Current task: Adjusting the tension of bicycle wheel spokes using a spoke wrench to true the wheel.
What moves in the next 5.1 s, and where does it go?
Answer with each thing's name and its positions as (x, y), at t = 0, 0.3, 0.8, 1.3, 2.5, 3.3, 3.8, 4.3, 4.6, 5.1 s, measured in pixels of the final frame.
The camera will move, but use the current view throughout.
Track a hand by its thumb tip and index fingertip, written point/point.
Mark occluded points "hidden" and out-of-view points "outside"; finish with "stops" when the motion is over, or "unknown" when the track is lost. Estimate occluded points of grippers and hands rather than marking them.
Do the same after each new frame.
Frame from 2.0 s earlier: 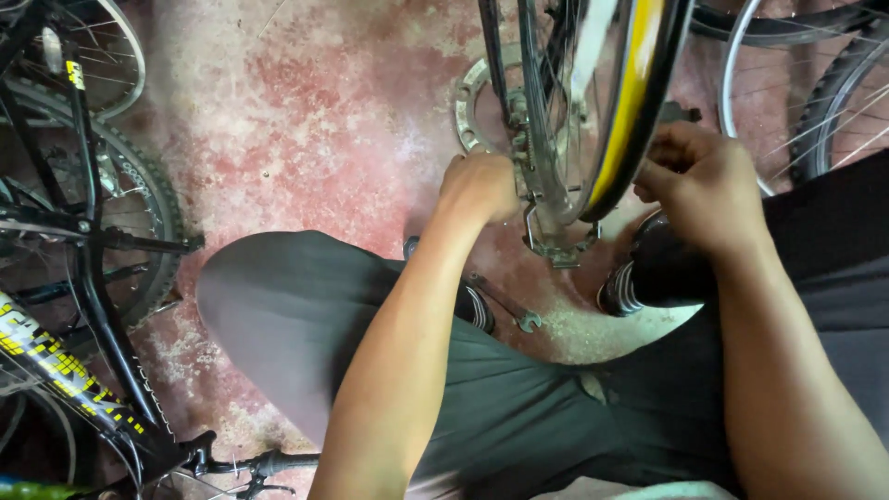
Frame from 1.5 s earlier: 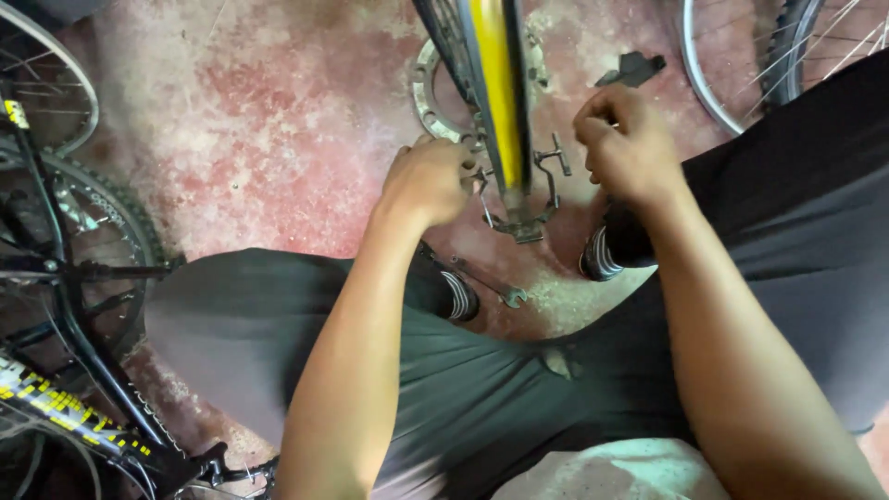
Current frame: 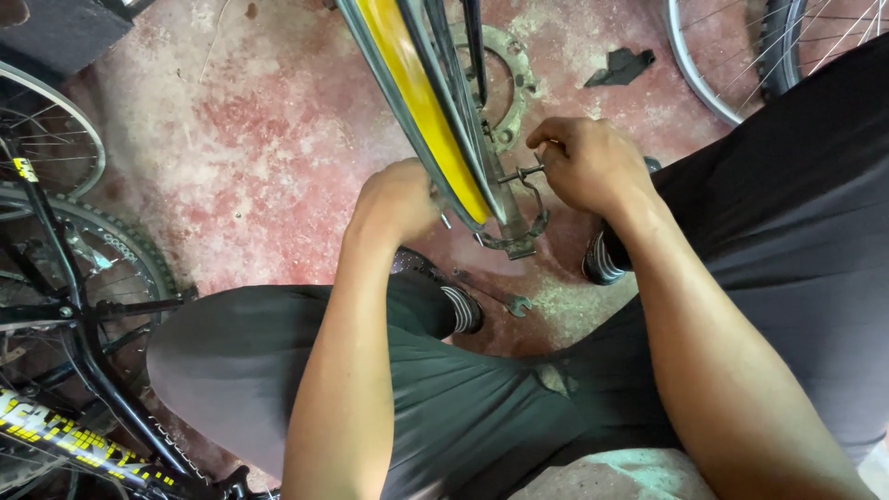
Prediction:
bicycle wheel with yellow rim tape: (428, 104) (426, 102) (423, 103) (415, 84) (417, 41) (416, 95) (407, 97) (407, 95) (410, 95) (415, 98)
small metal spoke wrench: hidden hidden (560, 132) (542, 99) (537, 116) (546, 126) (536, 118) (537, 126) (523, 144) hidden
left hand: (433, 200)/(432, 194) (435, 158)/(435, 155) (408, 111)/(417, 115) (413, 116)/(425, 106) (420, 117)/(416, 97) (413, 168)/(412, 156) (414, 183)/(414, 172) (411, 184)/(412, 175) stops
right hand: (547, 150)/(534, 149) (547, 150)/(535, 151) (548, 151)/(537, 129) (525, 134)/(523, 112) (519, 132)/(531, 123) (525, 141)/(543, 143) (514, 135)/(528, 130) (519, 140)/(526, 141) (515, 164)/(508, 163) (513, 193)/(515, 191)

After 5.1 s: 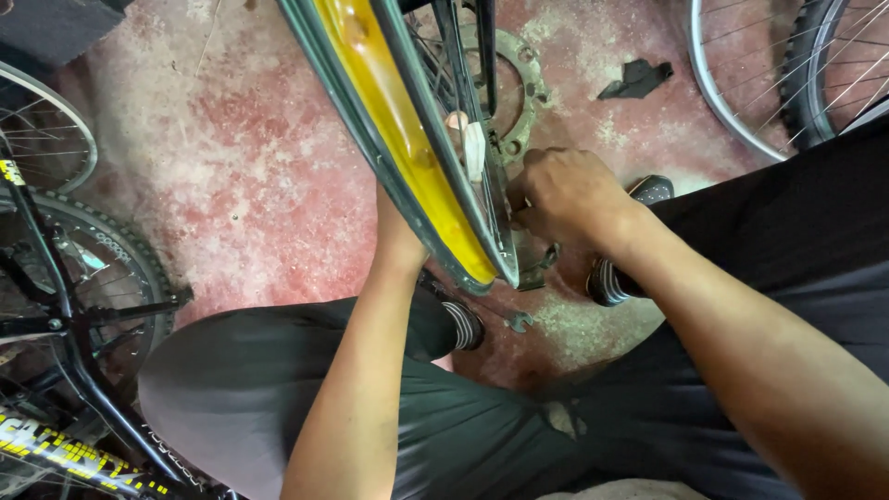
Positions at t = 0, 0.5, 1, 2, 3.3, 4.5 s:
small metal spoke wrench: hidden hidden hidden (531, 162) (526, 190) hidden
left hand: (407, 202)/(410, 194) (407, 201)/(411, 196) (397, 148)/(406, 145) (395, 128)/(409, 130) (393, 189)/(409, 193) (388, 190)/(410, 199)
right hand: (517, 220)/(519, 216) (505, 219)/(518, 213) (527, 189)/(518, 192) (519, 170)/(508, 167) (525, 203)/(520, 207) (516, 165)/(511, 156)

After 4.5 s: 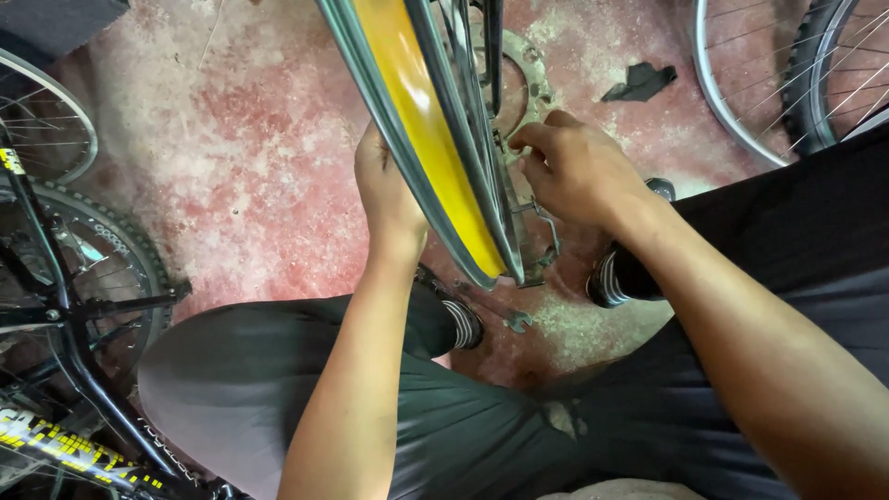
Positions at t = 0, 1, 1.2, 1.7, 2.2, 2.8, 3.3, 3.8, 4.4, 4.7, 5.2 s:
bicycle wheel with yellow rim tape: (431, 132) (432, 131) (428, 132) (435, 134) (438, 135) (437, 133) (436, 130) (441, 127) (482, 128) (498, 124) (512, 122)
small metal spoke wrench: hidden (542, 138) (537, 137) (541, 137) (537, 141) (537, 143) (533, 144) (528, 148) hidden hidden hidden
left hand: (392, 186)/(414, 197) (372, 111)/(427, 148) (370, 109)/(427, 150) (397, 121)/(415, 100) (350, 91)/(413, 84) (389, 100)/(423, 125) (397, 108)/(427, 130) (392, 94)/(425, 131) (386, 95)/(428, 126) (385, 96)/(430, 124) (392, 98)/(436, 123)
right hand: (524, 164)/(518, 154) (550, 154)/(512, 120) (540, 153)/(511, 127) (552, 156)/(512, 132) (545, 157)/(510, 135) (528, 157)/(510, 145) (520, 160)/(511, 149) (517, 160)/(506, 150) (526, 168)/(533, 153) (522, 169)/(529, 154) (515, 165)/(521, 150)

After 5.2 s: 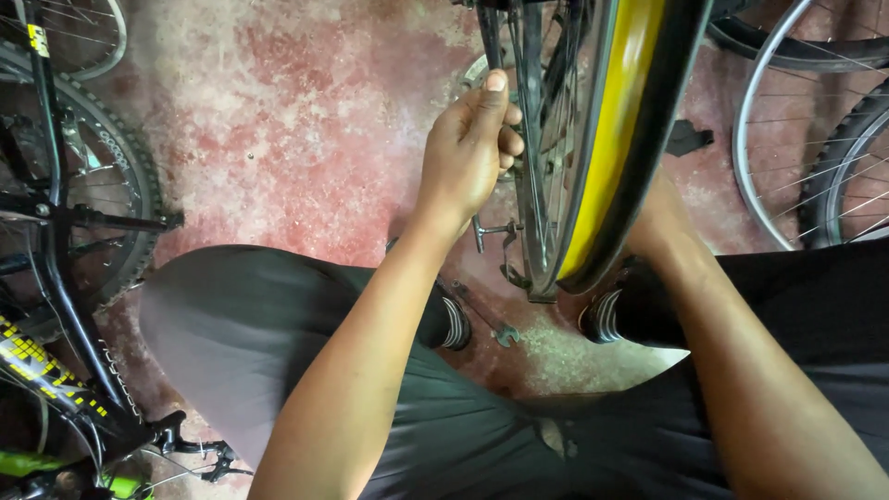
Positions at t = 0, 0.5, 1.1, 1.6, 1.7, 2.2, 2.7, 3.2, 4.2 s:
bicycle wheel with yellow rim tape: (600, 139) (612, 136) (618, 135) (618, 138) (621, 139) (597, 148) (505, 155) (414, 156) (411, 169)
left hand: (496, 83)/(520, 120) (492, 83)/(515, 97) (495, 84)/(510, 110) (517, 83)/(525, 96) (510, 82)/(521, 93) (485, 89)/(501, 103) (488, 94)/(503, 93) (481, 106)/(496, 106) (438, 185)/(453, 180)
right hand: (572, 182)/(578, 169) (569, 182)/(573, 167) (585, 183)/(574, 166) (585, 172)/(584, 160) (587, 169)/(589, 157) (621, 149)/(632, 146) (618, 195)/(600, 190) (613, 207)/(591, 211) (606, 184)/(599, 183)

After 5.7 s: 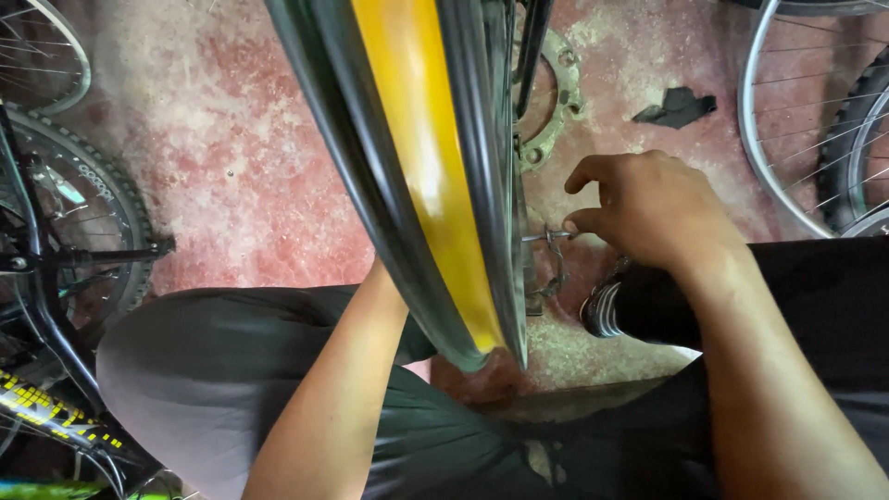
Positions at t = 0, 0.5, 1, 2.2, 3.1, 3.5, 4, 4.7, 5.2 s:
bicycle wheel with yellow rim tape: (428, 167) (449, 156) (475, 149) (468, 155) (461, 155) (470, 155) stops
left hand: (423, 180)/(440, 181) (425, 177)/(444, 180) (424, 178)/(443, 185) (412, 116)/(448, 149) (416, 112)/(453, 119) (415, 115)/(452, 120) (416, 115)/(453, 112) (426, 119)/(450, 94) (420, 106)/(452, 92)
right hand: (579, 226)/(577, 185) (558, 194)/(568, 179) (580, 209)/(586, 190) (567, 187)/(581, 178) (578, 192)/(582, 193) (582, 194)/(583, 197) (579, 198)/(576, 198) (571, 191)/(565, 179) (568, 199)/(555, 184)

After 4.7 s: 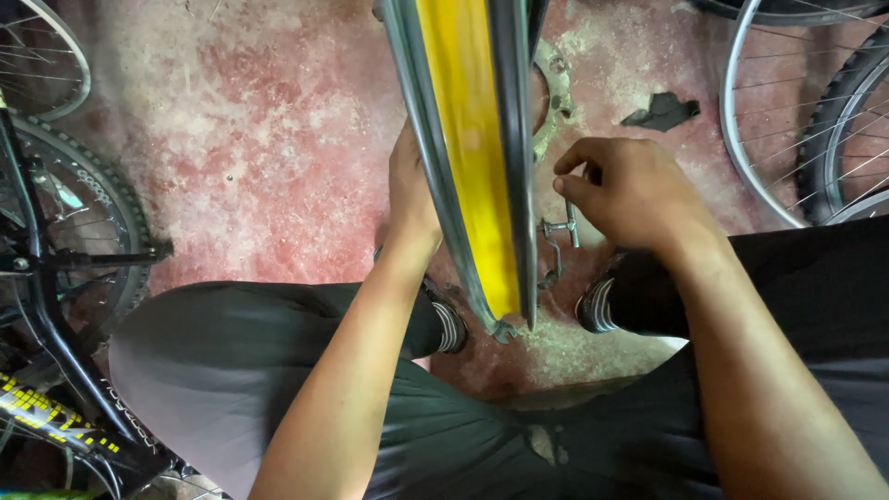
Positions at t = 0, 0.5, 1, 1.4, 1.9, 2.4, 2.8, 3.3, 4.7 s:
bicycle wheel with yellow rim tape: (472, 153) (473, 152) (465, 152) (469, 152) (462, 151) (467, 152) (461, 153) (466, 153) (453, 154)
left hand: (428, 118)/(451, 95) (422, 106)/(453, 92) (407, 104)/(445, 99) (410, 110)/(442, 106) (413, 120)/(443, 115) (411, 175)/(429, 171) (416, 187)/(432, 182) (422, 190)/(438, 186) (437, 195)/(449, 191)
right hand: (568, 189)/(561, 178) (566, 196)/(552, 183) (567, 193)/(560, 203) (572, 189)/(565, 199) (573, 177)/(576, 182) stops

